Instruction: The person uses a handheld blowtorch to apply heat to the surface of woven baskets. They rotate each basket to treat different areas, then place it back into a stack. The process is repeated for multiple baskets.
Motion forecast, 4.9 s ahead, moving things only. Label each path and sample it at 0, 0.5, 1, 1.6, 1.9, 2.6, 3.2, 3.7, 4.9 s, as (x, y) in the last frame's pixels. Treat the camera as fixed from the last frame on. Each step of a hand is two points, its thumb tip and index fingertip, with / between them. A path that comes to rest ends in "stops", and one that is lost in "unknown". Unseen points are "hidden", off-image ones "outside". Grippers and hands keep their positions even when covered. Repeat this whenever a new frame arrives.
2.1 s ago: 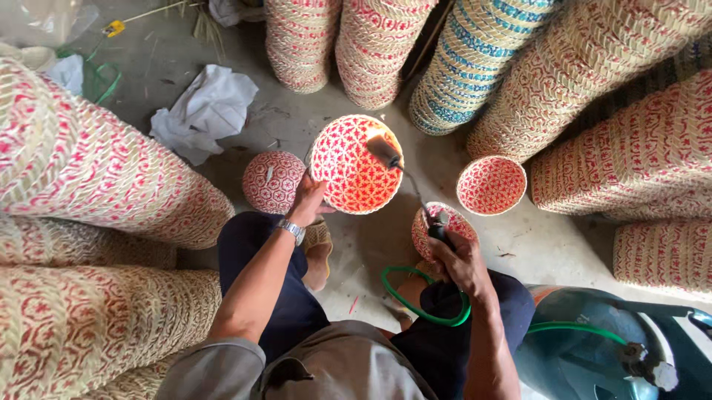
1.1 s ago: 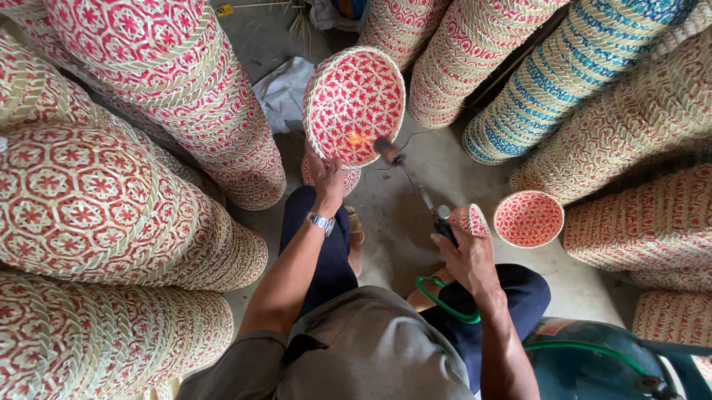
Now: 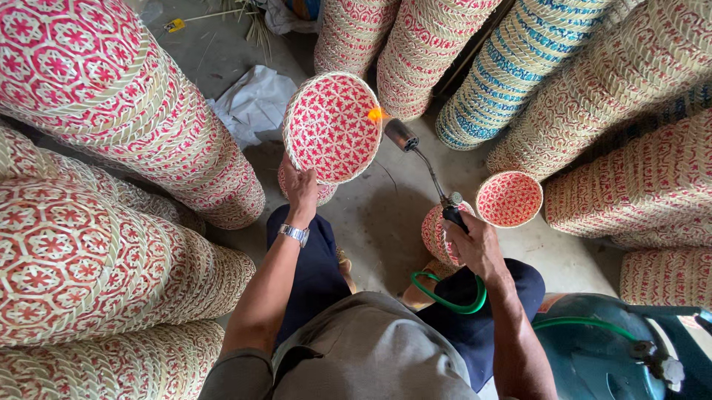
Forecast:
gas blowtorch with green hose: (431, 172) (424, 167) (441, 185) (458, 159) (465, 144) (444, 161) (390, 190) (370, 191) (376, 167)
pink patterned woven dome basket: (333, 128) (355, 147) (348, 150) (375, 165) (399, 180) (381, 190) (338, 139) (335, 138) (355, 145)
left hand: (313, 172)/(291, 145) (326, 175)/(315, 154) (312, 165)/(305, 147) (352, 201)/(350, 181) (366, 208)/(360, 188) (337, 192)/(343, 183) (321, 184)/(309, 164) (325, 184)/(309, 165) (344, 191)/(335, 180)
right hand: (446, 226)/(451, 237) (438, 211)/(442, 214) (456, 233)/(460, 249) (434, 206)/(440, 214) (440, 193)/(449, 199) (457, 217)/(457, 214) (410, 232)/(419, 225) (395, 229)/(403, 220) (394, 213)/(402, 206)

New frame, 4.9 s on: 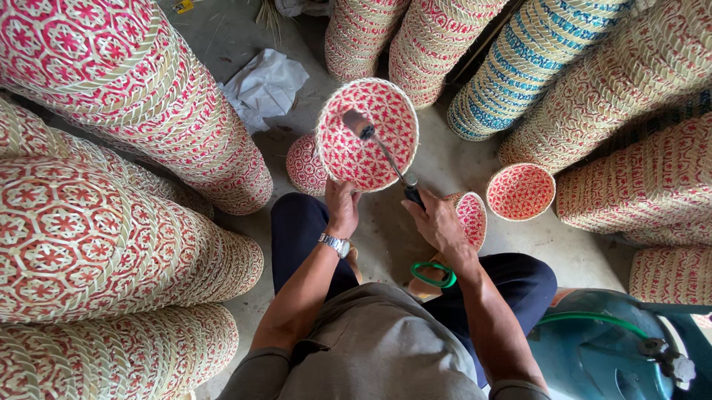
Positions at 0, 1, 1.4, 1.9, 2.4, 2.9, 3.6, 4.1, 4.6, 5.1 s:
gas blowtorch with green hose: (388, 158) (443, 174) (445, 161) (414, 157) (456, 181) (456, 180) (448, 182) (450, 163) (464, 163) (446, 167)
pink patterned woven dome basket: (367, 134) (357, 125) (362, 135) (375, 150) (349, 136) (359, 142) (363, 148) (351, 151) (337, 135) (329, 120)
left hand: (354, 182)/(345, 170) (318, 143)/(320, 140) (325, 139)/(320, 137) (335, 141)/(333, 143) (323, 105)/(331, 89) (336, 117)/(352, 97) (353, 152)/(354, 133) (323, 133)/(328, 137) (276, 121)/(284, 124) (268, 129)/(290, 115)
right hand: (405, 205)/(413, 198) (459, 223)/(463, 227) (458, 213)/(461, 214) (439, 209)/(447, 207) (489, 235)/(486, 251) (486, 234)/(485, 252) (468, 231)/(470, 245) (483, 213)/(485, 231) (494, 216)/(497, 235) (483, 222)/(486, 240)

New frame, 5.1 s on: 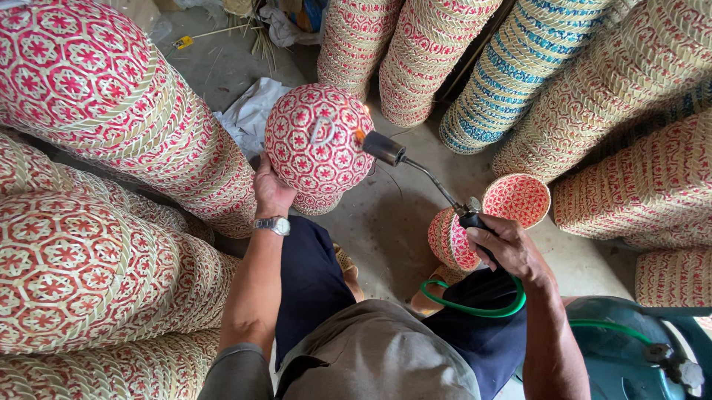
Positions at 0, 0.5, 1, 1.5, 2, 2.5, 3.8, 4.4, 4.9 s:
gas blowtorch with green hose: (433, 179) (435, 187) (428, 180) (429, 170) (411, 168) (440, 177) (453, 151) (426, 154) (425, 156)
pink patterned woven dome basket: (319, 140) (318, 132) (313, 127) (322, 132) (337, 149) (327, 137) (317, 167) (308, 172) (305, 166)
left hand: (261, 152)/(281, 138) (265, 152)/(282, 136) (259, 135)/(270, 133) (281, 135)/(293, 138) (307, 147)/(316, 148) (277, 145)/(290, 135) (319, 182)/(301, 165) (346, 194)/(357, 172) (317, 167)/(318, 158)
right hand: (472, 229)/(476, 247) (462, 239)/(462, 253) (466, 229)/(471, 243) (465, 221)/(470, 237) (451, 211)/(448, 209) (472, 219)/(476, 234) (473, 200)/(470, 212) (453, 200)/(450, 210) (451, 200)/(450, 210)

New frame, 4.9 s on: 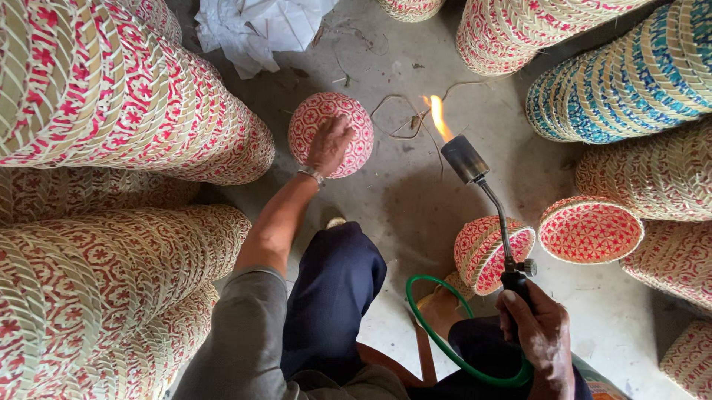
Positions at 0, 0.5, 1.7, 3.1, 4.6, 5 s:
gas blowtorch with green hose: (497, 207) (497, 206) (541, 236) (508, 229) (525, 296) (487, 308)
pink patterned woven dome basket: (330, 134) (325, 134) (329, 174) stops
pink patterned woven dome basket: (481, 250) (481, 250) (459, 235) (422, 237) (383, 134) (373, 115)
pink patterned woven dome basket: (502, 260) (502, 260) (473, 238) (446, 254) (416, 395) (416, 395)
left hand: (345, 139)/(349, 128) (336, 129)/(327, 111) (459, 267)/(461, 263) (441, 260)/(429, 278) (301, 128)/(303, 152) (272, 119)/(306, 109)
right hand: (509, 291)/(501, 299) (507, 285)/(499, 294) (532, 313)/(533, 293) (448, 260)/(493, 273) (518, 384)/(517, 377) (503, 388)/(505, 391)

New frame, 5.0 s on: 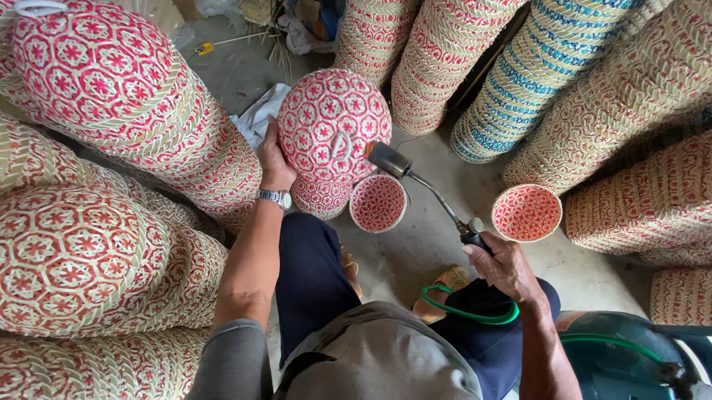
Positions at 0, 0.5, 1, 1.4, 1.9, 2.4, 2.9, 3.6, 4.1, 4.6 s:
gas blowtorch with green hose: (434, 193) (454, 190) (460, 184) (442, 172) (444, 175) (442, 168) (440, 186) (435, 166) (418, 174) (440, 189)
pink patterned woven dome basket: (334, 127) (332, 122) (334, 140) (338, 146) (338, 149) (343, 150) (329, 141) (344, 153) (345, 146) (331, 128)
left hand: (269, 119)/(288, 113) (265, 116)/(289, 106) (276, 105)/(286, 116) (313, 113)/(306, 133) (316, 117)/(308, 139) (299, 126)/(299, 150) (273, 137)/(293, 130) (303, 141)/(313, 144) (312, 151)/(321, 145) (291, 146)/(302, 136)
right hand: (468, 245)/(474, 253) (476, 245)/(482, 261) (482, 233)/(487, 252) (477, 221)/(485, 238) (477, 223)/(484, 238) (472, 219)/(481, 234) (468, 238)/(476, 254) (467, 214)/(476, 229) (449, 226)/(453, 225) (461, 238)/(468, 252)

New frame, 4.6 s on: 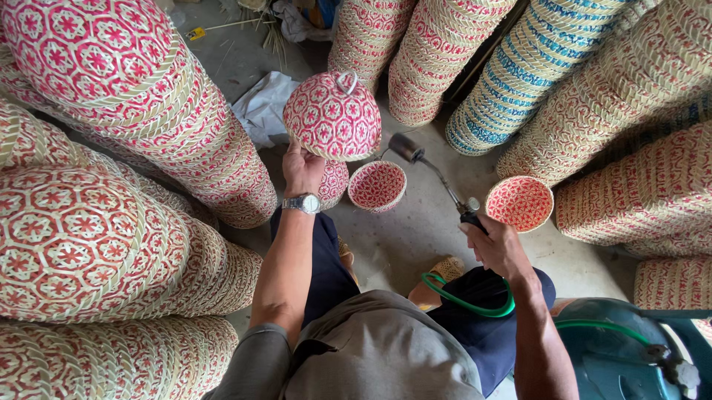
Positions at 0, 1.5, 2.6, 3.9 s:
gas blowtorch with green hose: (442, 180) (472, 158) (448, 157) (461, 128)
pink patterned woven dome basket: (332, 117) (342, 127) (327, 107) (366, 136)
left hand: (291, 133)/(302, 124) (284, 119)/(292, 116) (345, 154)/(348, 144) (384, 197)/(387, 188)
right hand: (462, 229)/(468, 242) (500, 201)/(502, 216) (474, 210)/(481, 217) (437, 182)/(454, 184)

